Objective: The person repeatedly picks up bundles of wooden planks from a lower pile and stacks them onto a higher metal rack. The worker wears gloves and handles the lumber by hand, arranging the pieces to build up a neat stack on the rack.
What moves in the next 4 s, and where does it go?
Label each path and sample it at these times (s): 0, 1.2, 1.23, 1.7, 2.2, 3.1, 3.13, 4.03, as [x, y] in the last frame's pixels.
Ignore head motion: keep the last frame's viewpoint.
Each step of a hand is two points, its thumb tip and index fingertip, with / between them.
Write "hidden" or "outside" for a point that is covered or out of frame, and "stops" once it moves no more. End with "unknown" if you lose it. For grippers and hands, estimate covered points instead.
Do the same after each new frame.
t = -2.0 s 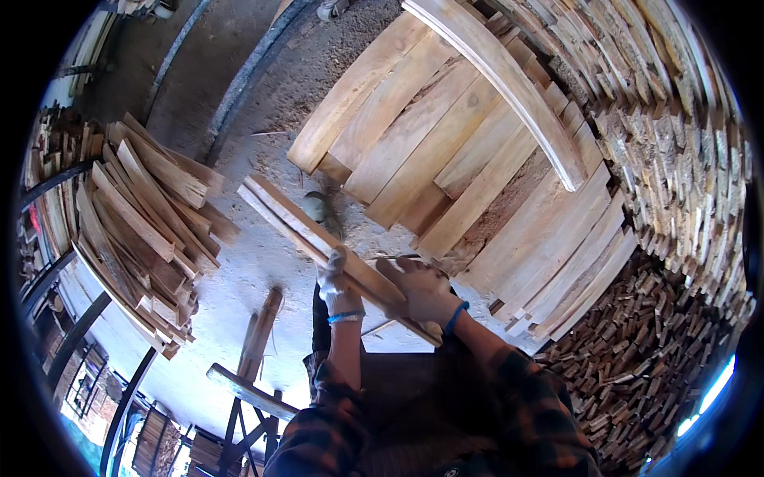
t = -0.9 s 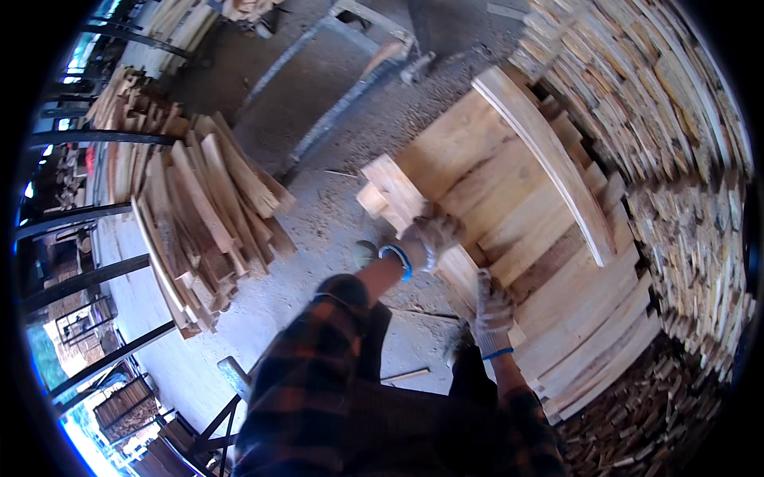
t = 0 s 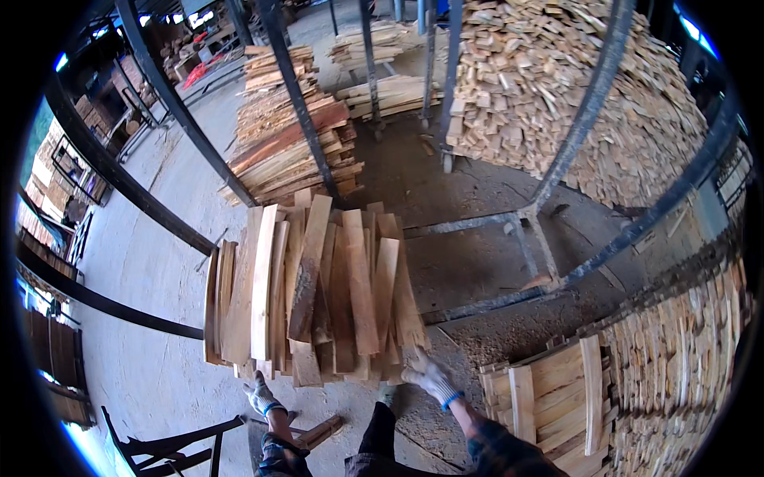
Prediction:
bundle of light wooden planks: [272, 284] [272, 284] [272, 284] [280, 279] [293, 279] [348, 324] [323, 324] [590, 323]
left hand: [251, 374]/[241, 387] [241, 333]/[215, 321] [243, 334]/[218, 321] [265, 329]/[261, 330] [264, 318]/[273, 328] [287, 355]/[297, 354] [282, 350]/[291, 348] [512, 355]/[503, 330]
right hand: [398, 380]/[415, 350] [343, 305]/[336, 277] [335, 305]/[334, 279] [310, 315]/[328, 296] [343, 320]/[336, 315] [373, 344]/[369, 344] [363, 341]/[360, 342] [604, 407]/[602, 334]

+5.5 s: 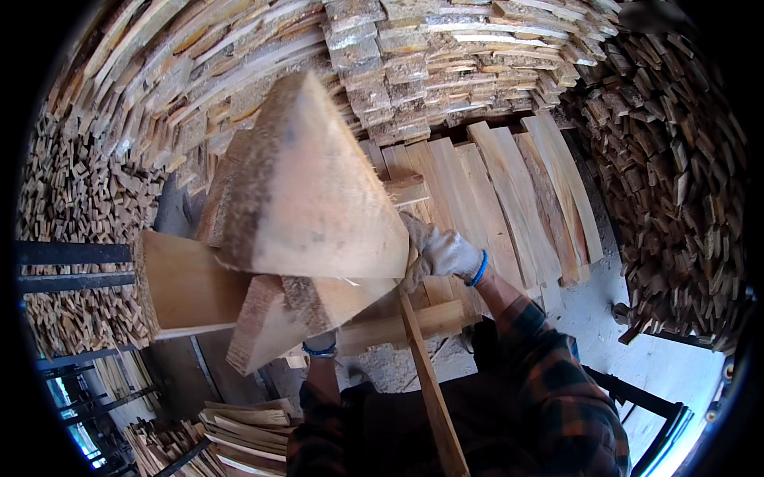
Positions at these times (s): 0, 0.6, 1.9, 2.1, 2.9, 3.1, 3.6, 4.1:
bundle of light wooden planks: [304, 244] [432, 340] [289, 251] [319, 262] [334, 261] stops
yellowish wooden plank: hidden hidden hidden hidden [277, 296] [291, 296] [270, 305] [276, 313]
flat tan wooden plank: hidden hidden [506, 358] [493, 334] [455, 387] [463, 392] [301, 266] hidden
left hand: [321, 306]/[319, 291] [357, 283]/[330, 261] [258, 303]/[259, 291] [303, 275]/[298, 273] [285, 302]/[282, 293] [299, 303]/[294, 295] [277, 316]/[277, 305] [289, 326]/[283, 314]
right hand: [414, 287]/[396, 213] [405, 298]/[385, 230] [333, 307]/[341, 285] [351, 296]/[359, 277] [432, 305]/[425, 278] [426, 326]/[418, 306] [319, 311]/[335, 291] [365, 290]/[383, 247]

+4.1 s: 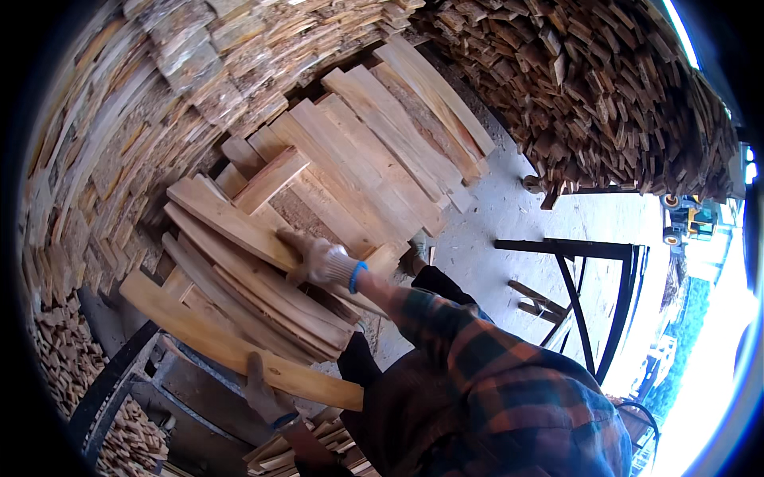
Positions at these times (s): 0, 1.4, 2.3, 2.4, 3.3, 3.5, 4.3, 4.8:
yellowish wooden plank: [236, 349] [239, 290] [239, 290] [239, 290] hidden hidden hidden hidden
pair of brown-edged wooden planks: [275, 244] [456, 206] [481, 182] [452, 153] [436, 175] [436, 176] [428, 186] [436, 190]
left hand: [255, 355]/[242, 346] [385, 297]/[356, 283] [392, 309]/[371, 303] [401, 303]/[377, 298] [367, 294]/[335, 278] [366, 295]/[339, 275] [369, 281]/[352, 264] [366, 290]/[343, 268]
right hand: [292, 283]/[285, 235] [447, 213]/[443, 212] [467, 201]/[468, 183] [458, 203]/[463, 161] [421, 191]/[399, 186] [422, 190]/[399, 184] [445, 179]/[421, 167] [455, 179]/[428, 171]

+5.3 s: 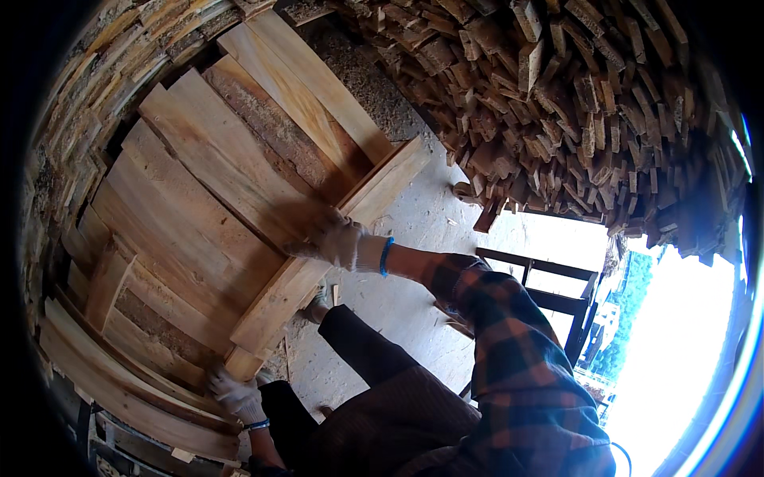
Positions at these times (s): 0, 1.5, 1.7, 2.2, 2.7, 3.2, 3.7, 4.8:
pair of brown-edged wooden planks: [325, 247] [318, 250] [323, 261] [302, 269] stops
pair of whitish wooden planks: hidden hidden hidden [106, 386] [125, 367] [119, 397] [126, 383] [187, 143]
left hand: [249, 376]/[215, 365] [253, 381]/[215, 370] [261, 379]/[227, 365] [163, 408]/[137, 417] [162, 421]/[142, 415] [183, 415]/[155, 406] [253, 409]/[219, 386] [179, 214]/[155, 157]
right hand: [325, 254]/[292, 250] [318, 259]/[289, 251] [318, 261]/[294, 244] [139, 392]/[131, 337] [158, 360]/[138, 306] [149, 396]/[126, 331] [188, 381]/[160, 297] [230, 136]/[209, 112]

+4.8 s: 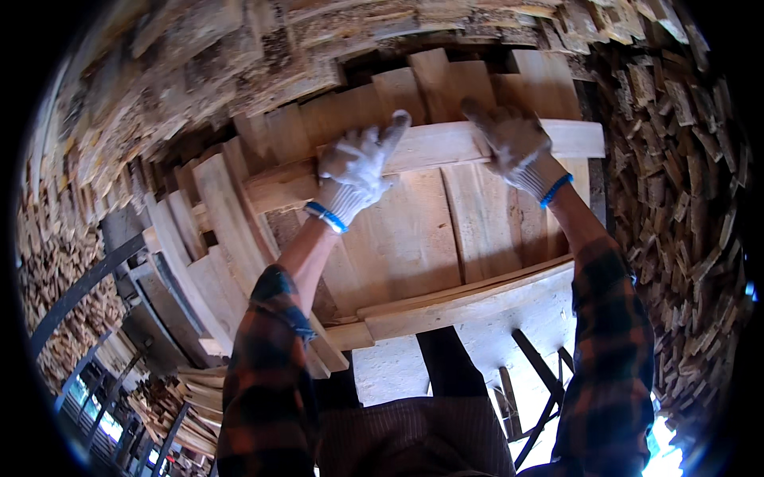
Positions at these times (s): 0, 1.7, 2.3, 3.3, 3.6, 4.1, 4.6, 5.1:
bundle of light wooden planks: [227, 262] [241, 277] [241, 282] [232, 289] [235, 283] [240, 271] [245, 275] [241, 290]
single narrow wooden plank: hidden [257, 273] [257, 273] [257, 273] [257, 273] [279, 267] [382, 278] [255, 287]
left hand: [394, 182]/[402, 117] [233, 307]/[225, 291] [232, 314]/[228, 299] [231, 307]/[231, 294] [230, 305]/[230, 293] [235, 303]/[230, 288] [239, 307]/[231, 288] [235, 310]/[226, 287]
right hand: [485, 151]/[476, 112] [268, 309]/[263, 267] [237, 305]/[248, 277] [294, 305]/[308, 282] [362, 259]/[375, 234] [302, 287]/[302, 241] [407, 293]/[413, 240] [276, 311]/[273, 263]

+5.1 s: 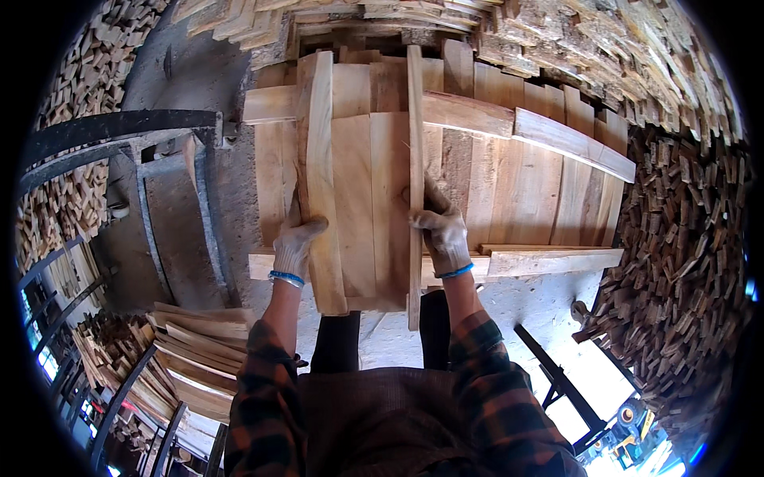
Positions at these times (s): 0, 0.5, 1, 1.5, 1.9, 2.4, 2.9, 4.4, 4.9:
bundle of light wooden planks: [361, 197] [313, 191] [294, 185] [312, 181] [306, 185] stops
single narrow wooden plank: [415, 188] [366, 182] [350, 178] [400, 169] [378, 162] [378, 162] hidden hidden hidden
left hand: [323, 223]/[308, 198] [280, 220]/[266, 193] [262, 194]/[255, 184] [267, 193]/[265, 187] [277, 186]/[269, 180] [293, 400]/[299, 394] [294, 400]/[297, 391] [279, 384]/[284, 366] [285, 386]/[287, 372]
right hand: [426, 221]/[426, 177] [359, 213]/[370, 178] [347, 206]/[359, 169] [378, 189]/[402, 153] [382, 180]/[387, 169] [303, 260]/[288, 240] [248, 370]/[234, 339] [227, 354]/[245, 328] [240, 376]/[251, 346]

